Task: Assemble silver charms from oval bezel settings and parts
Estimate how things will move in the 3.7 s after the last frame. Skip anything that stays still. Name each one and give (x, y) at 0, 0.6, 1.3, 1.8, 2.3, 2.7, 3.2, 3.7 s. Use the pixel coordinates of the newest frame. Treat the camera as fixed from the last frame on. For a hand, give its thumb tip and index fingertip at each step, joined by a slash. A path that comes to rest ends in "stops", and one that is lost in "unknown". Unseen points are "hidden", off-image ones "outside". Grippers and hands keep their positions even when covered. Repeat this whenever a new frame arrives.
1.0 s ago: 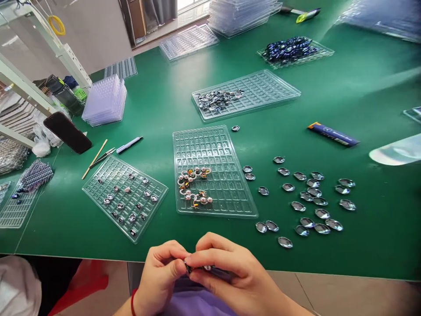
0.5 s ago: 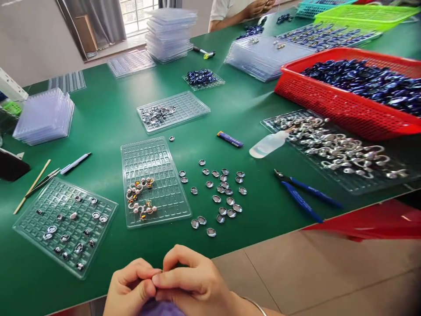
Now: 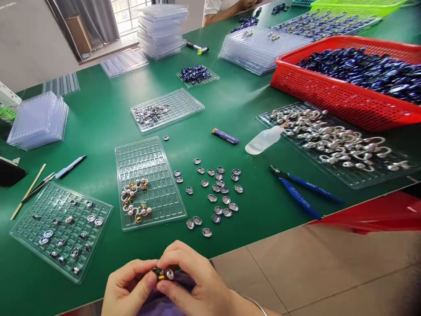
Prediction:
silver ring charm with ball end: (165, 274) (157, 278) (165, 274) (161, 283) (163, 297) (164, 299) (162, 296) (168, 276)
right hand: (165, 283)/(159, 273) (168, 285)/(153, 288) (159, 277)/(166, 274) (171, 282)/(163, 287) (174, 293)/(158, 294) (173, 293)/(160, 298) (170, 291)/(163, 300) (172, 272)/(171, 273)

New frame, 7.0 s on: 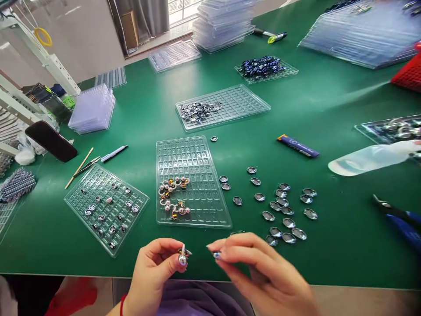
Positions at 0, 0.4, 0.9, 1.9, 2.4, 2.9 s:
silver ring charm with ball end: (184, 257) (183, 261) (187, 262) (168, 240) stops
silver oval bezel setting: (216, 255) (208, 268) (208, 271) (200, 283) (190, 287) (184, 298)
blue-handled flush cutters: (401, 219) (401, 219) (401, 219) (401, 219) (317, 264) (228, 312)
left hand: (186, 258)/(182, 249) (185, 261)/(182, 251) (188, 264)/(183, 252) (193, 290)/(204, 289) (180, 294)/(193, 293) (173, 301)/(189, 304)
right hand: (227, 260)/(221, 261) (222, 276)/(214, 278) (223, 276)/(215, 280) (221, 282)/(208, 279) unknown

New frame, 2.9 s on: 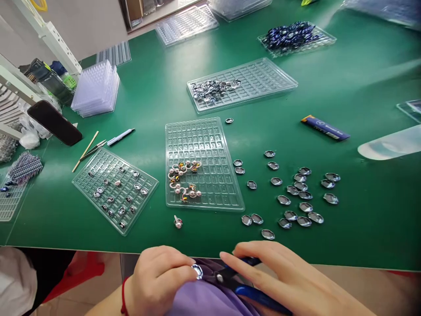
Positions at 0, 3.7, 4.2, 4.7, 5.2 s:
silver ring charm with ball end: (178, 222) (180, 239) stops
silver oval bezel setting: (197, 271) (205, 229) stops
translucent glue squeeze bottle: (393, 146) hidden (231, 247) (228, 246) (228, 246)
left hand: (186, 273)/(201, 276) (172, 234)/(182, 234) stops

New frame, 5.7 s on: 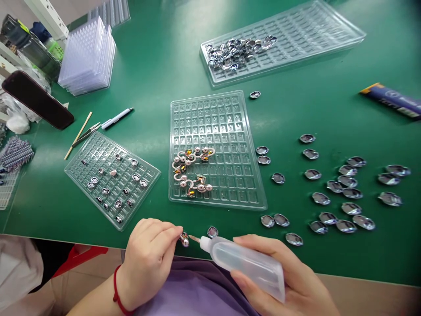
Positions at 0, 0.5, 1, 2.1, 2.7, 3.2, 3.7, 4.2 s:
silver ring charm with ball end: (185, 240) (179, 236) (181, 245) (193, 261) (199, 273) (203, 274) (208, 272) (207, 273)
silver oval bezel setting: (212, 232) (212, 232) (212, 232) (205, 264) (198, 260) (199, 261) (198, 268) (198, 261)
translucent glue squeeze bottle: (247, 264) hidden outside stops
left hand: (174, 234)/(185, 233) (170, 230)/(180, 228) (183, 237)/(183, 238) (198, 265)/(193, 250) (192, 261)/(203, 255) (197, 271)/(207, 257) (193, 270)/(208, 264) (193, 272)/(202, 263)
right hand: (231, 264)/(234, 245) outside outside (206, 266)/(207, 266) (200, 269)/(202, 267) (203, 262)/(207, 260) (204, 267)/(206, 268) (204, 256)/(200, 231)

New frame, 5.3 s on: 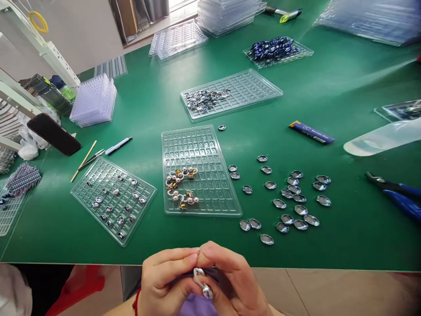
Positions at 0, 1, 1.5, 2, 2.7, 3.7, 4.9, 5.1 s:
silver ring charm with ball end: (203, 285) (202, 294) (201, 287) (200, 287) (204, 297) (199, 289) (183, 267) (183, 268)
silver oval bezel setting: (198, 272) (202, 281) (197, 280) (192, 281) (195, 289) (190, 281) (171, 271) (171, 271)
left hand: (201, 290)/(200, 257) (196, 280)/(193, 265) (194, 287)/(200, 282) (191, 287)/(203, 292) (192, 286)/(201, 299) (187, 282)/(196, 292) (180, 273)/(181, 263) (181, 276)/(183, 265)
right hand: (212, 278)/(206, 256) (207, 280)/(213, 261) (211, 272)/(214, 268) (205, 281)/(201, 288) (208, 294)/(194, 288) (200, 276)/(203, 292) (192, 270)/(179, 268) (191, 271)/(174, 267)

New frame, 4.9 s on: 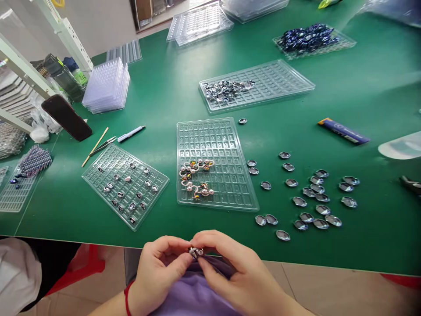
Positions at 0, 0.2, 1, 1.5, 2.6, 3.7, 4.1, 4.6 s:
silver ring charm with ball end: (197, 252) (196, 252) (190, 245) (198, 244) (198, 235) (202, 240) (201, 248) (209, 255)
silver oval bezel setting: (193, 252) (192, 252) (195, 247) (198, 244) (195, 233) (258, 136) stops
left hand: (193, 257)/(193, 248) (192, 260)/(195, 250) (196, 251)/(195, 249) (195, 251)/(198, 242) (189, 235)/(193, 227) (194, 237)/(194, 236) (205, 254)/(205, 246) (211, 258)/(202, 250)
right hand: (206, 255)/(194, 251) (204, 256)/(188, 251) (198, 252)/(182, 242) (203, 248)/(190, 238) (202, 238)/(188, 227) (222, 227)/(220, 229) (216, 245)/(209, 252) (228, 249)/(217, 269)

